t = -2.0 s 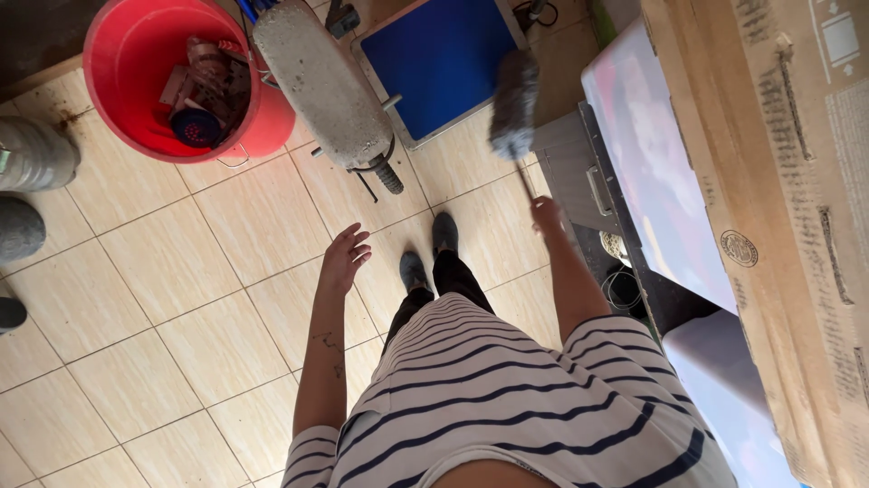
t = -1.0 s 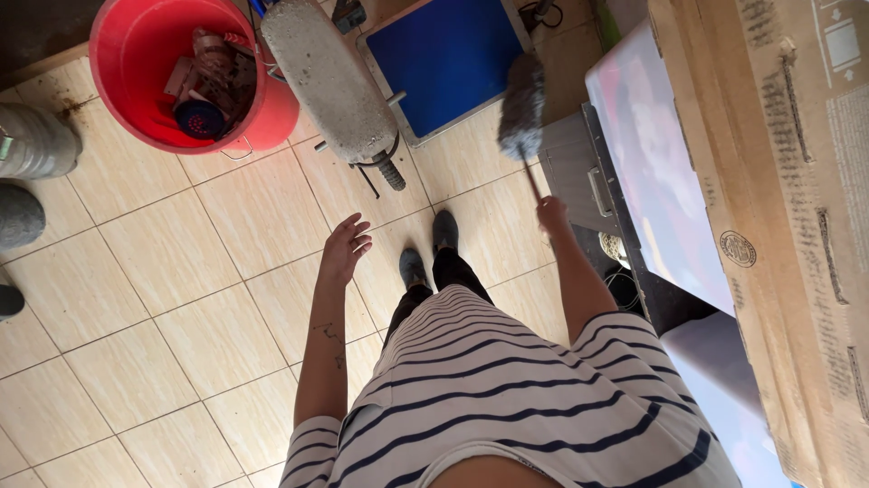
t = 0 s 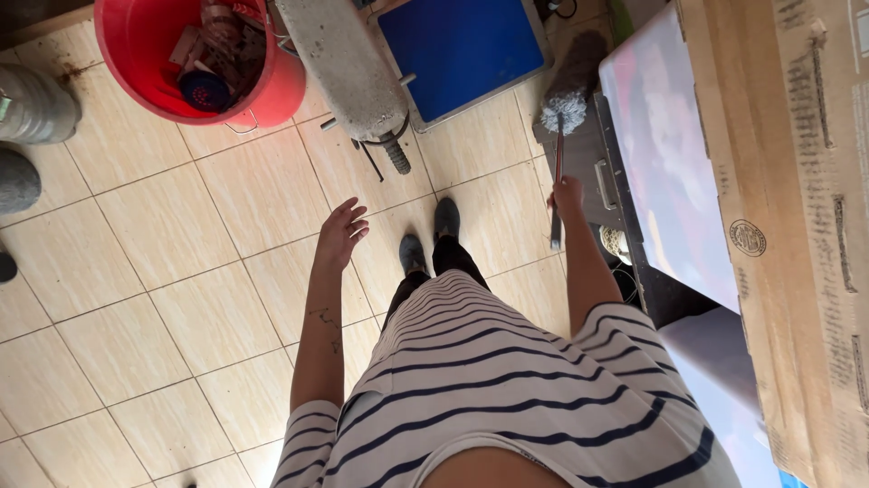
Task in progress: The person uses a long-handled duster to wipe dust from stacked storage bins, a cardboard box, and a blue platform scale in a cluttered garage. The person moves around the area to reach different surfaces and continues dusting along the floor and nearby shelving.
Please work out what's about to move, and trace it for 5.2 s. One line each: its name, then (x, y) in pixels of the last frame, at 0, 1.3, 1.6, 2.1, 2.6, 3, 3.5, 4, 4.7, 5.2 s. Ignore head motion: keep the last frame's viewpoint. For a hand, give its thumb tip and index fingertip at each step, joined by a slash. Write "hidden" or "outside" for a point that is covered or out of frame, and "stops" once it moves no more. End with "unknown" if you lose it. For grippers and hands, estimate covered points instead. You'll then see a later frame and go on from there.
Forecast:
long-handled grey fluffy duster: (561, 137) (538, 131) (516, 139) (507, 73) (446, 103) (471, 97) (480, 182) (549, 130) (478, 193) (553, 145)
right hand: (555, 183)/(555, 177) (534, 190)/(540, 180) (519, 193)/(520, 183) (514, 123)/(513, 121) (482, 156)/(475, 142) (518, 118)/(525, 123) (542, 231)/(543, 226) (561, 200)/(562, 183) (537, 232)/(527, 221) (564, 200)/(559, 181)

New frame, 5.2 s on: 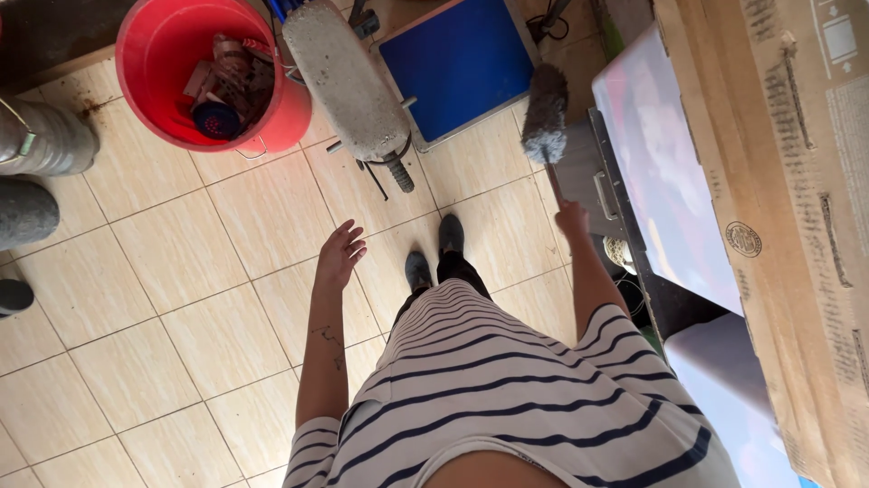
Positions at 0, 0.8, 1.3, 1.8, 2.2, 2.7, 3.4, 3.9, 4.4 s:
long-handled grey fluffy duster: (549, 163) (512, 180) (533, 131) (506, 87) (449, 121) (471, 98) (469, 165) (492, 175) (464, 151)
left hand: (346, 229)/(352, 219) (346, 225)/(352, 215) (336, 229)/(343, 218) (340, 225)/(345, 214) (341, 224)/(346, 213) (337, 220)/(342, 209) (342, 220)/(348, 209) (334, 232)/(340, 221) (331, 251)/(337, 239)
right hand: (561, 217)/(556, 198) (561, 233)/(554, 218) (549, 182)/(546, 171) (517, 129)/(519, 126) (488, 161)/(485, 151) (522, 143)/(513, 128) (509, 207)/(514, 202) (546, 209)/(549, 201) (511, 205)/(496, 189)

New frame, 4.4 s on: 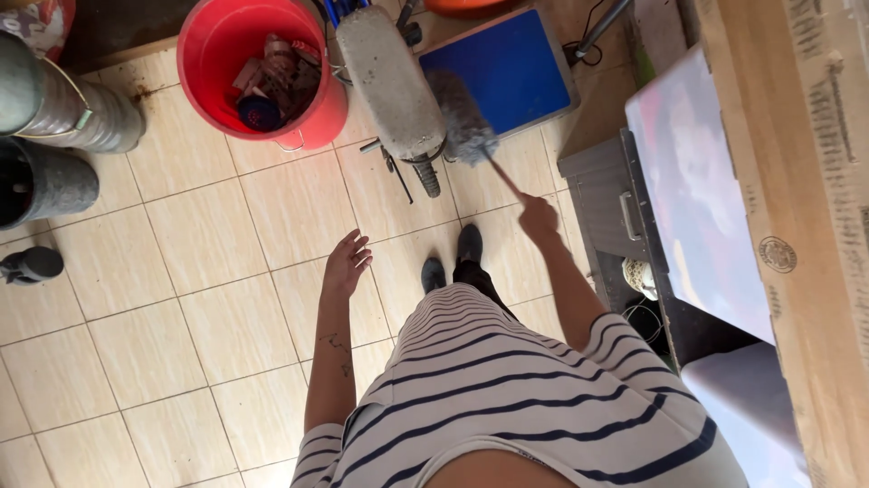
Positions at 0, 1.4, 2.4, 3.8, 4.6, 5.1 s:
long-handled grey fluffy duster: (489, 157) (534, 188) (555, 180) (462, 261) (407, 237) (418, 256)
left hand: (351, 239)/(357, 228) (347, 245)/(354, 233) (351, 295)/(356, 281) (290, 369)/(292, 349) (238, 405)/(240, 389) (214, 428)/(214, 411)
right hand: (530, 213)/(516, 197) (570, 275)/(574, 259) (589, 262)/(596, 246) (502, 296)/(502, 293) (455, 271)/(457, 256) (447, 277)/(455, 277)

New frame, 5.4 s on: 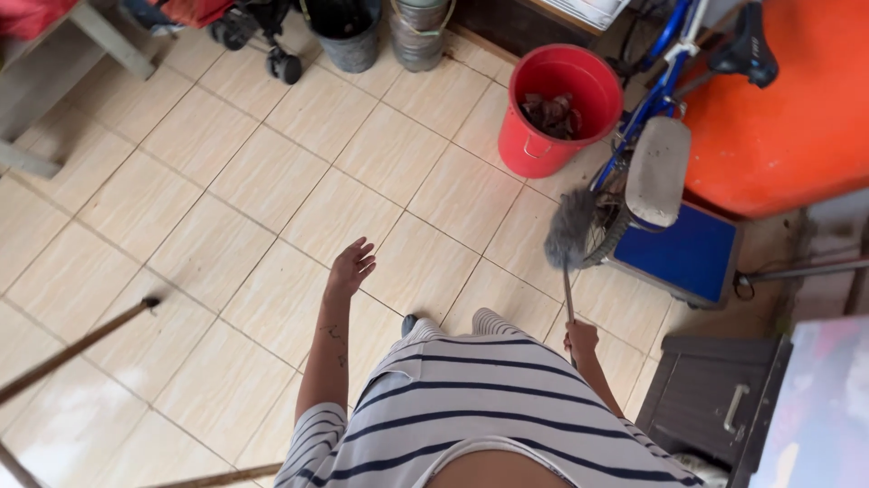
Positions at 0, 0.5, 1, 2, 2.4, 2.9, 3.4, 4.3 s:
long-handled grey fluffy duster: (566, 271) (582, 204) (532, 173) (541, 139) (575, 112) (612, 139) (570, 162) (589, 121)
left hand: (359, 242)/(366, 234) (353, 212)/(361, 205) (358, 206)/(365, 199) (396, 143)/(403, 139) (411, 113)/(417, 112) (429, 101)/(434, 101) (446, 96)/(453, 96) (452, 96)/(458, 98)
right hand: (567, 322)/(566, 324) (581, 257)/(584, 250) (545, 232)/(547, 224) (546, 200)/(551, 193) (569, 157)/(572, 154) (598, 186)/(604, 185) (559, 221)/(563, 219) (574, 173)/(580, 169)

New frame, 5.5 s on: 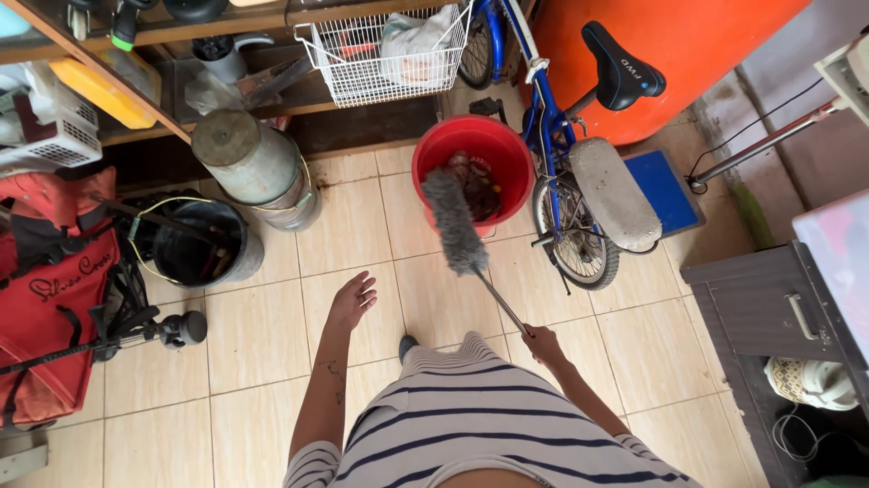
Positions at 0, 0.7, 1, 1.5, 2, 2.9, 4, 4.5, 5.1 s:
long-handled grey fluffy duster: (479, 274) (449, 242) (461, 226) (490, 224) (431, 174) outside outside outside outside
left hand: (361, 277)/(367, 268) (351, 269)/(357, 259) (340, 273)/(345, 262) (340, 276)/(344, 266) (328, 277)/(332, 265) (313, 188)/(317, 171) (399, 74)/(403, 58) (378, 76)/(384, 62) (329, 90)/(333, 75)
right hand: (521, 336)/(519, 327) (521, 266)/(511, 258) (517, 250)/(510, 245) (540, 243)/(545, 239) (516, 220)/(520, 214) (517, 81)/(516, 79) outside outside outside

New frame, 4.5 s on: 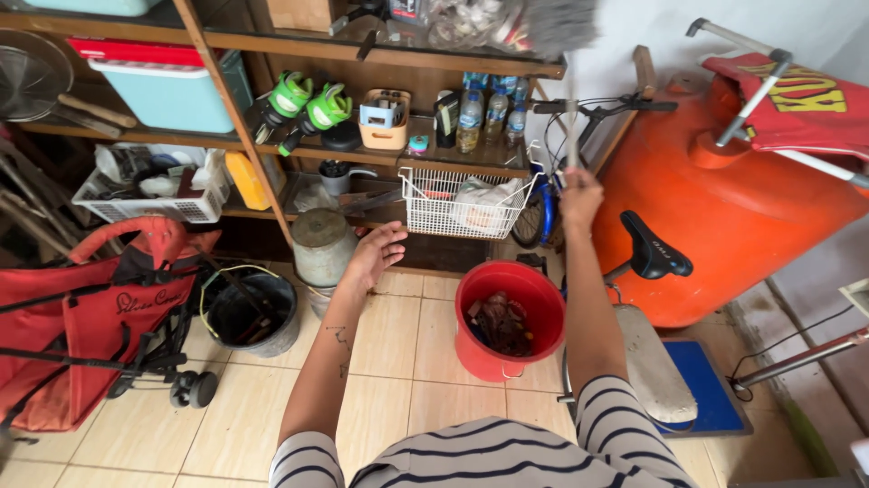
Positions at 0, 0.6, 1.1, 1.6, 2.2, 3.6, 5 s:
long-handled grey fluffy duster: (572, 102) (616, 80) (500, 70) (413, 50) (309, 24) (296, 21) (211, 106)
left hand: (390, 231)/(398, 223) (352, 231)/(359, 223) (339, 228)/(346, 220) (295, 241)/(300, 231) (232, 252)/(236, 240) (174, 259)/(178, 249) (137, 288)/(141, 277)
right hand: (568, 168)/(567, 169) (593, 133)/(585, 135) (503, 147)/(498, 149) (428, 112)/(426, 110) (334, 72)/(335, 72) (325, 71)/(326, 81) (287, 129)/(288, 125)

